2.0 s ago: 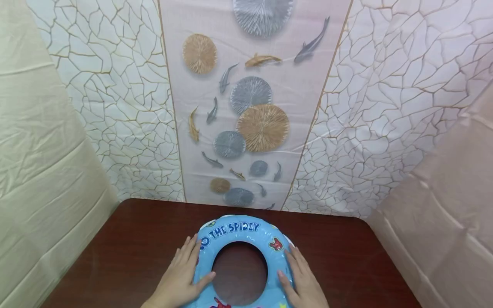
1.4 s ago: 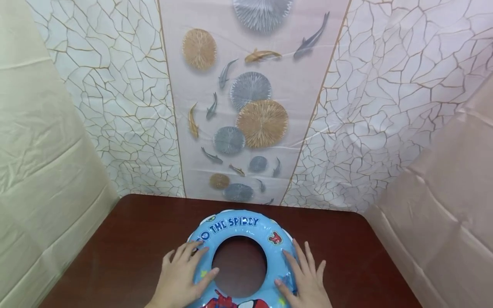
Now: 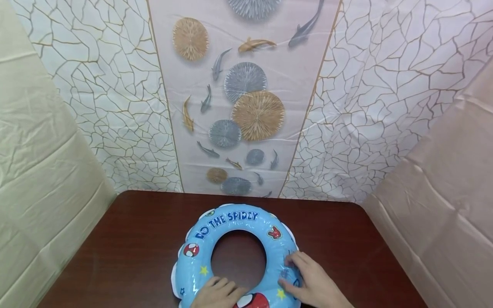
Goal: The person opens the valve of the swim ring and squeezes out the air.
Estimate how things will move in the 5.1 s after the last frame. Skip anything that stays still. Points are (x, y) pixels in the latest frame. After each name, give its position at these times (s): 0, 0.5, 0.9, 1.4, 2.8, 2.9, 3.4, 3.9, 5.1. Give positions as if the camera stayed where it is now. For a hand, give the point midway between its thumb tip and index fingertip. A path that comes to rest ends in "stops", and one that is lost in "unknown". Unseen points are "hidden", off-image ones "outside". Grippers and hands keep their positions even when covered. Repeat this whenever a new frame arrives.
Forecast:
left hand: (252, 300) (252, 301) (252, 302) (262, 304) (264, 302) (264, 301) (263, 301) (270, 300) (272, 302)
right hand: (285, 271) (284, 273) (287, 275) (287, 274) (284, 278) (285, 278) (283, 280) (283, 280) (280, 276)

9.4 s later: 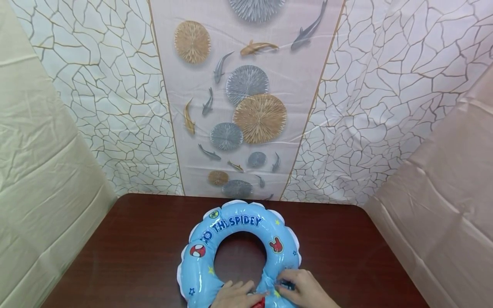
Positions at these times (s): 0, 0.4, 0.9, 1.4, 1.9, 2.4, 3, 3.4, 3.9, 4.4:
left hand: (271, 306) (269, 307) (269, 307) outside (267, 307) (231, 259) (223, 273) (227, 274) stops

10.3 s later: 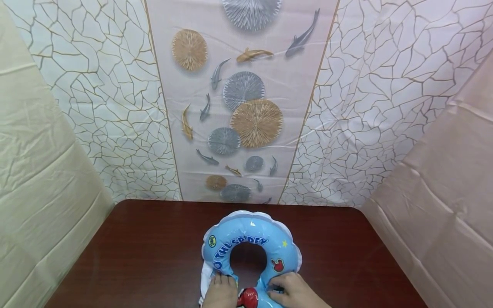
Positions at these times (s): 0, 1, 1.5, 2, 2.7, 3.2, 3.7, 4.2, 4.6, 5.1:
left hand: (237, 280) (236, 279) (237, 279) (241, 298) (246, 273) (241, 271) (243, 276) stops
right hand: (271, 292) (272, 292) (272, 291) (272, 282) (273, 275) (272, 279) (269, 279) stops

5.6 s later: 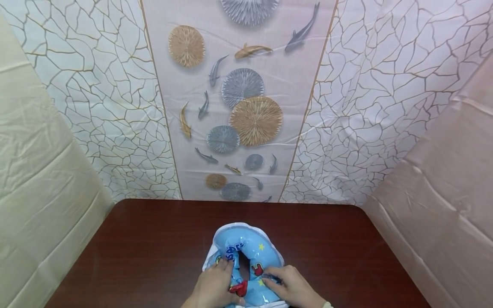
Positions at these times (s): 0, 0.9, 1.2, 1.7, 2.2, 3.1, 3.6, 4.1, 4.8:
left hand: (244, 278) (243, 278) (242, 279) (242, 279) (243, 280) (246, 278) (248, 272) (253, 271) (255, 275)

